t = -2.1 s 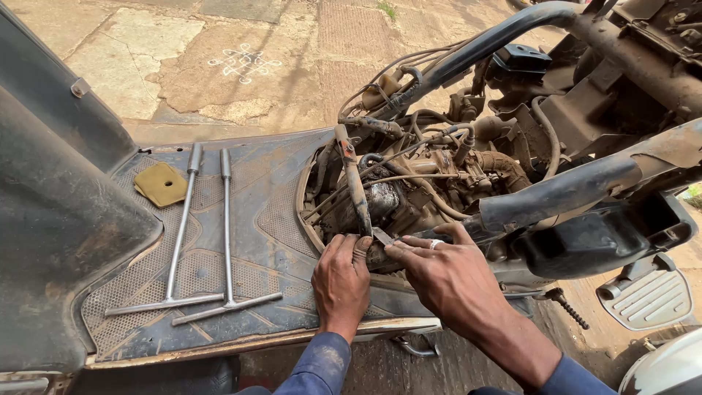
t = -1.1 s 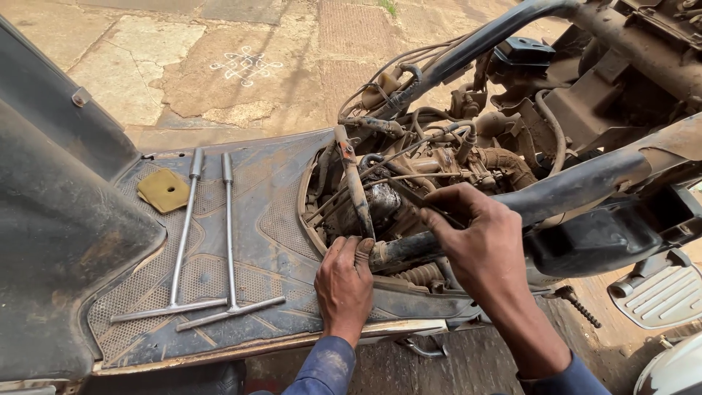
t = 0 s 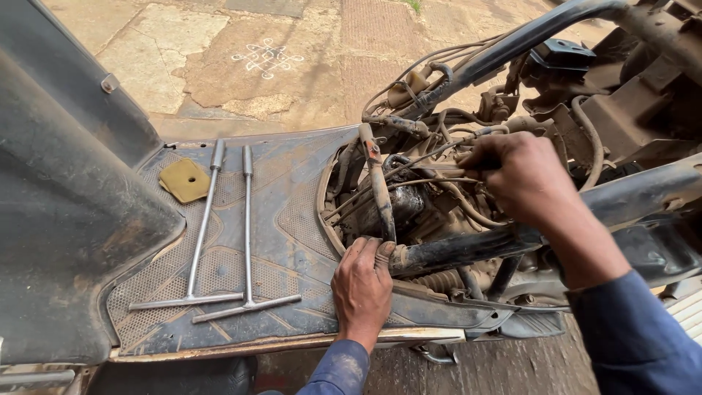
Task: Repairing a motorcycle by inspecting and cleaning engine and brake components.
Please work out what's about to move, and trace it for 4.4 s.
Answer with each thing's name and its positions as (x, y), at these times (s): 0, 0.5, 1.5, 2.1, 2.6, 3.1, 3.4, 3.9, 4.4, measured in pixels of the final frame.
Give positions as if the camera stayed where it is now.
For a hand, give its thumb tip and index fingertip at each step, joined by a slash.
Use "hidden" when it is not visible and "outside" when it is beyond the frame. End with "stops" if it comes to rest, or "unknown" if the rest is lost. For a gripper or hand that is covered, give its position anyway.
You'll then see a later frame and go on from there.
small dark-handled cleaning brush: (474, 172) (473, 165) (506, 177) (443, 181) (474, 160) (471, 162) (413, 242) (394, 225) hidden
left hand: (389, 245)/(379, 245) (387, 250)/(378, 251) (386, 242)/(379, 241) (391, 244)/(380, 247) (391, 246)/(379, 251) (391, 250)/(380, 250) (382, 254)/(385, 245) (392, 234)/(402, 243) (349, 222)/(350, 224)
right hand: (477, 175)/(459, 174) (494, 164)/(467, 152) (495, 179)/(484, 174) (485, 174)/(451, 180) (469, 162)/(454, 158) (458, 161)/(450, 157) (411, 253)/(396, 225) (440, 283)/(421, 247) (597, 180)/(595, 180)

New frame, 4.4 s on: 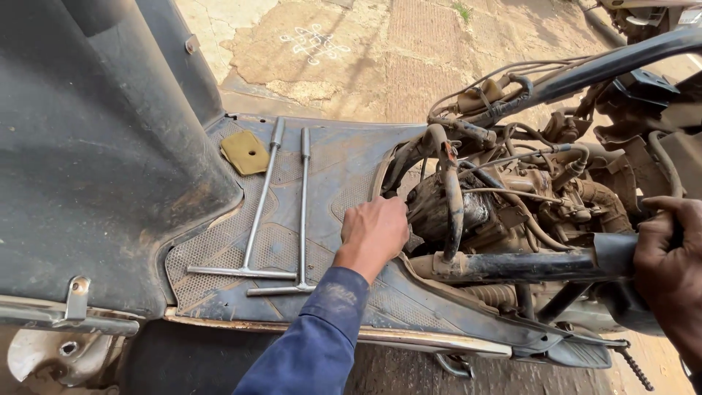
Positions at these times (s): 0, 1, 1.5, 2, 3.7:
left hand: (393, 217)/(393, 220) (399, 208)/(402, 219) (399, 208)/(394, 213) (394, 195)/(394, 207) (389, 187)/(389, 202)
right hand: (659, 214)/(655, 214) (668, 219)/(662, 229) (630, 212)/(631, 224) (637, 212)/(635, 219) (633, 212)/(625, 220)

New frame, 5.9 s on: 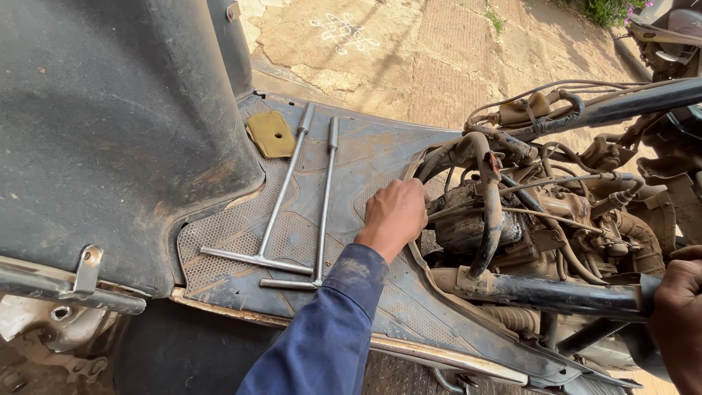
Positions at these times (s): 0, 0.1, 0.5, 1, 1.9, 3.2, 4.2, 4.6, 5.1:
small dark-handled cleaning brush: hidden hidden (443, 194) (430, 190) (422, 207) (423, 203) (415, 224) (421, 227) (432, 225)
left hand: (414, 206)/(412, 209) (412, 203)/(411, 209) (429, 198)/(429, 185) (433, 190)/(431, 194) (436, 206)/(413, 205) (435, 203)/(436, 196) (433, 224)/(431, 213) (437, 224)/(434, 213) (440, 228)/(442, 222)

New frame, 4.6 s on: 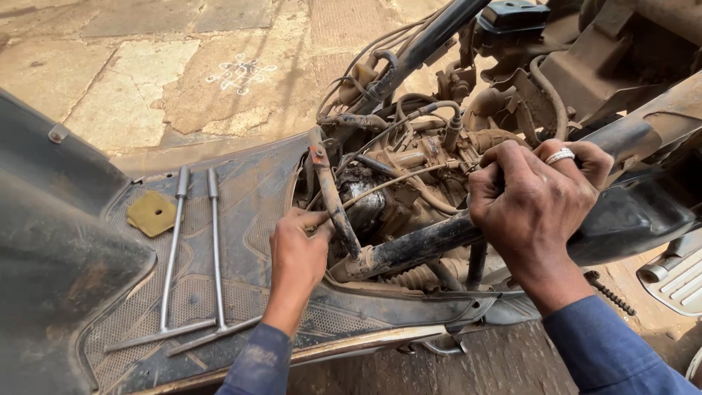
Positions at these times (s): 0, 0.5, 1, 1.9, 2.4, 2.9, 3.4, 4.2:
left hand: (330, 219)/(328, 210) (327, 223)/(331, 216) (327, 236)/(313, 217) (316, 221)/(318, 204) (315, 219)/(315, 205) (319, 215)/(316, 203) (323, 219)/(322, 206) (324, 232)/(319, 227)

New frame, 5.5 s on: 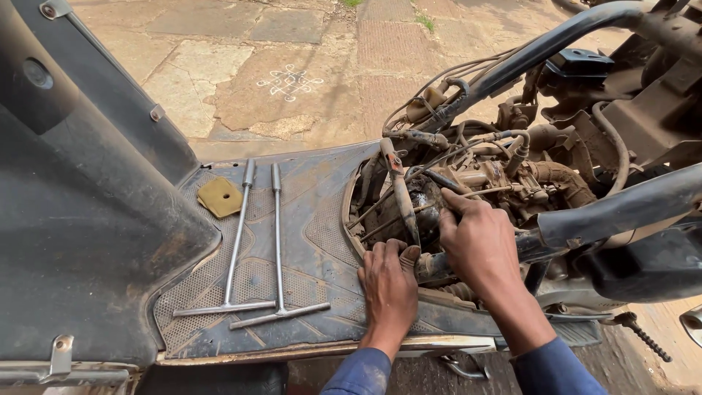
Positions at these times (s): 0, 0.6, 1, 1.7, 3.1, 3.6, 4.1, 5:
small dark-handled cleaning brush: (449, 206) (443, 182) (451, 184) (470, 188) (441, 200) (445, 196) (447, 196) (431, 199)
right hand: (441, 206)/(446, 185) (442, 202)/(438, 184) (455, 196)/(448, 180) (492, 196)/(470, 193) (444, 206)/(446, 196) (442, 212)/(450, 196) (439, 199)/(447, 187) (440, 202)/(443, 191)

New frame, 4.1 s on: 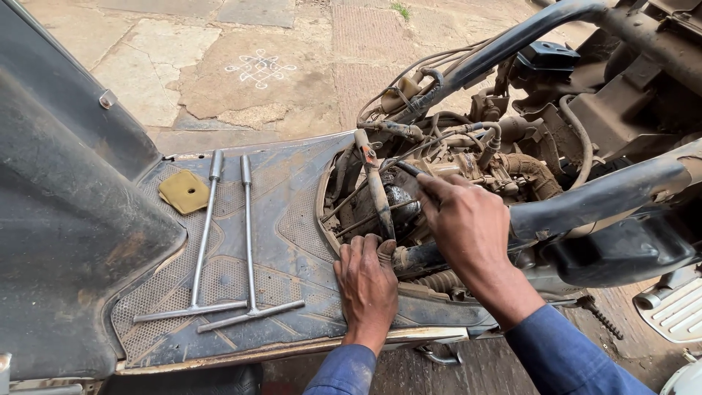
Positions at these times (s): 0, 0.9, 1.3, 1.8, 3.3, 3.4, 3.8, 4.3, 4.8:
small dark-handled cleaning brush: (426, 191) (410, 194) (417, 171) (427, 168) (419, 178) (414, 175) (409, 179) (407, 165) (449, 160)
left hand: (377, 263)/(374, 243) (379, 261)/(377, 242) (378, 261)/(375, 242) (384, 254)/(379, 243) (389, 251)/(380, 245) (386, 252)/(379, 243) (391, 246)/(383, 246) (380, 258)/(375, 243) (382, 255)/(378, 238)
right hand: (418, 194)/(426, 181) (419, 196)/(422, 185) (431, 175)/(427, 160) (421, 180)/(409, 161) (412, 184)/(405, 177) (407, 186)/(399, 178) (407, 188)/(397, 180) (404, 159)/(409, 162) (446, 150)/(436, 151)

